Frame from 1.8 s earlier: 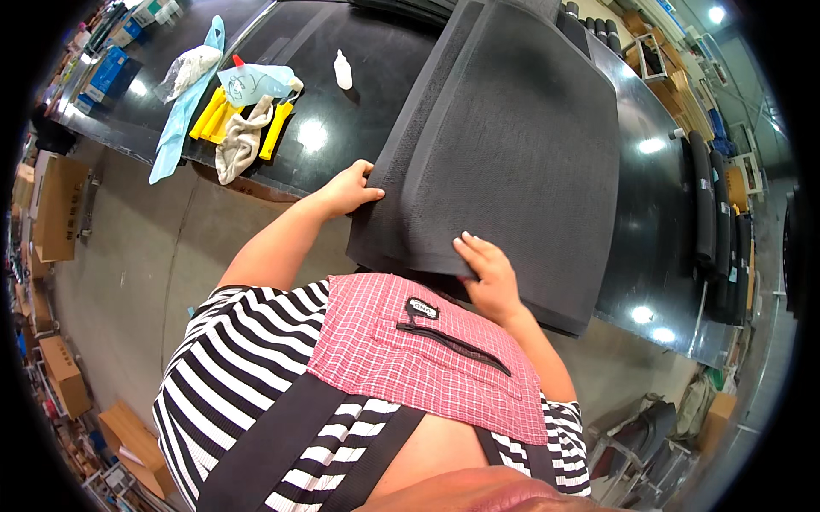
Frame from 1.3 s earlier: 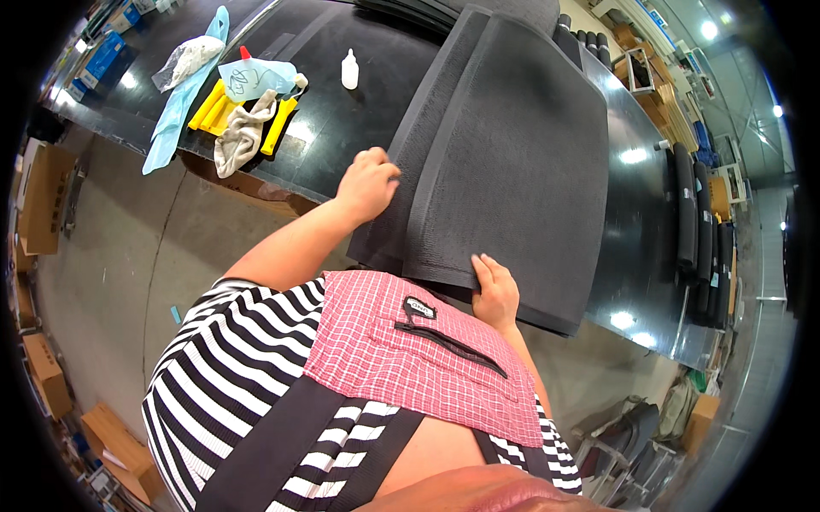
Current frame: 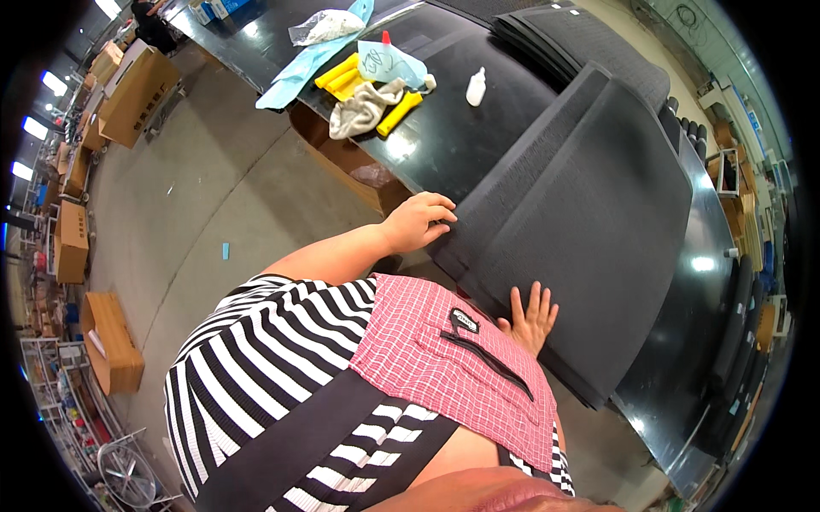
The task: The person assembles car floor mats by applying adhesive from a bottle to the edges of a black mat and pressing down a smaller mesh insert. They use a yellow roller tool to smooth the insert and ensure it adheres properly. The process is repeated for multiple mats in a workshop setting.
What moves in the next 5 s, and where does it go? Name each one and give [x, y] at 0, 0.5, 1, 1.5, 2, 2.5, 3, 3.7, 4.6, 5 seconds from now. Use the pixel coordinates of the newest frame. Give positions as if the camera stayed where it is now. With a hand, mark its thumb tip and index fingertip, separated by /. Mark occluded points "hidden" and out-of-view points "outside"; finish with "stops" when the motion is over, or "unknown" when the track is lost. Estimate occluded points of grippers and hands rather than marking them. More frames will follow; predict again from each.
small white glue bottle: [477, 88] [480, 89] [504, 112] [554, 115] [616, 170] [601, 144] [570, 135] [574, 144] stops
black car floor mat: [592, 224] [590, 173] stops
left hand: [445, 230]/[452, 219] [478, 97]/[475, 65] [511, 112]/[511, 114] [536, 114]/[552, 123] [458, 186]/[467, 180] [443, 158]/[446, 151] stops
right hand: [498, 316]/[514, 290] [521, 293]/[523, 299] [520, 287]/[527, 285] [559, 122]/[566, 120] [608, 160]/[631, 171] [596, 137]/[611, 144] [565, 129]/[579, 129] [569, 133]/[569, 141] stops

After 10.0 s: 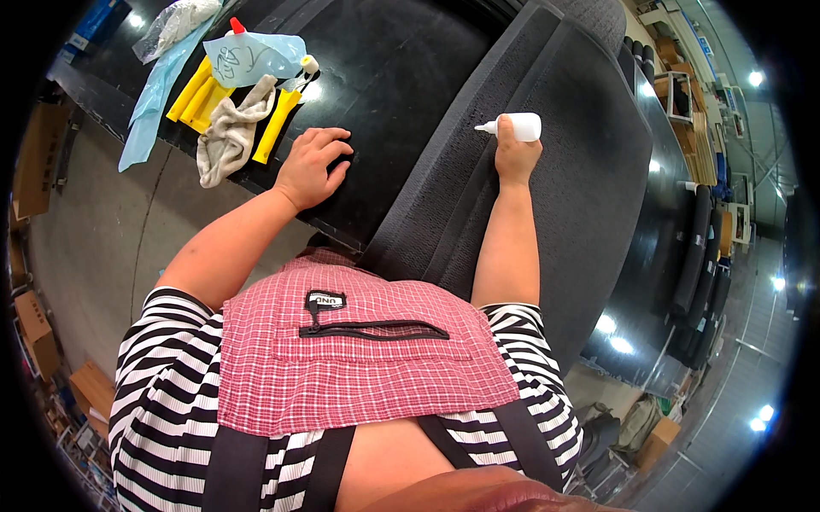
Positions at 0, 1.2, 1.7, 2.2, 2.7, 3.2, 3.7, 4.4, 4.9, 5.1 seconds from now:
small white glue bottle: [515, 127] [520, 120] [519, 123] [546, 132] [559, 146] [554, 143] [547, 149] [558, 150] [552, 153] [551, 157]
right hand: [503, 117]/[502, 120] [506, 107]/[508, 110] [507, 111]/[507, 114] [545, 119]/[540, 118] [554, 132]/[551, 134] [548, 130]/[546, 134] [540, 138]/[538, 140] [552, 139]/[547, 141] [546, 141]/[543, 146] [544, 147]/[540, 150]

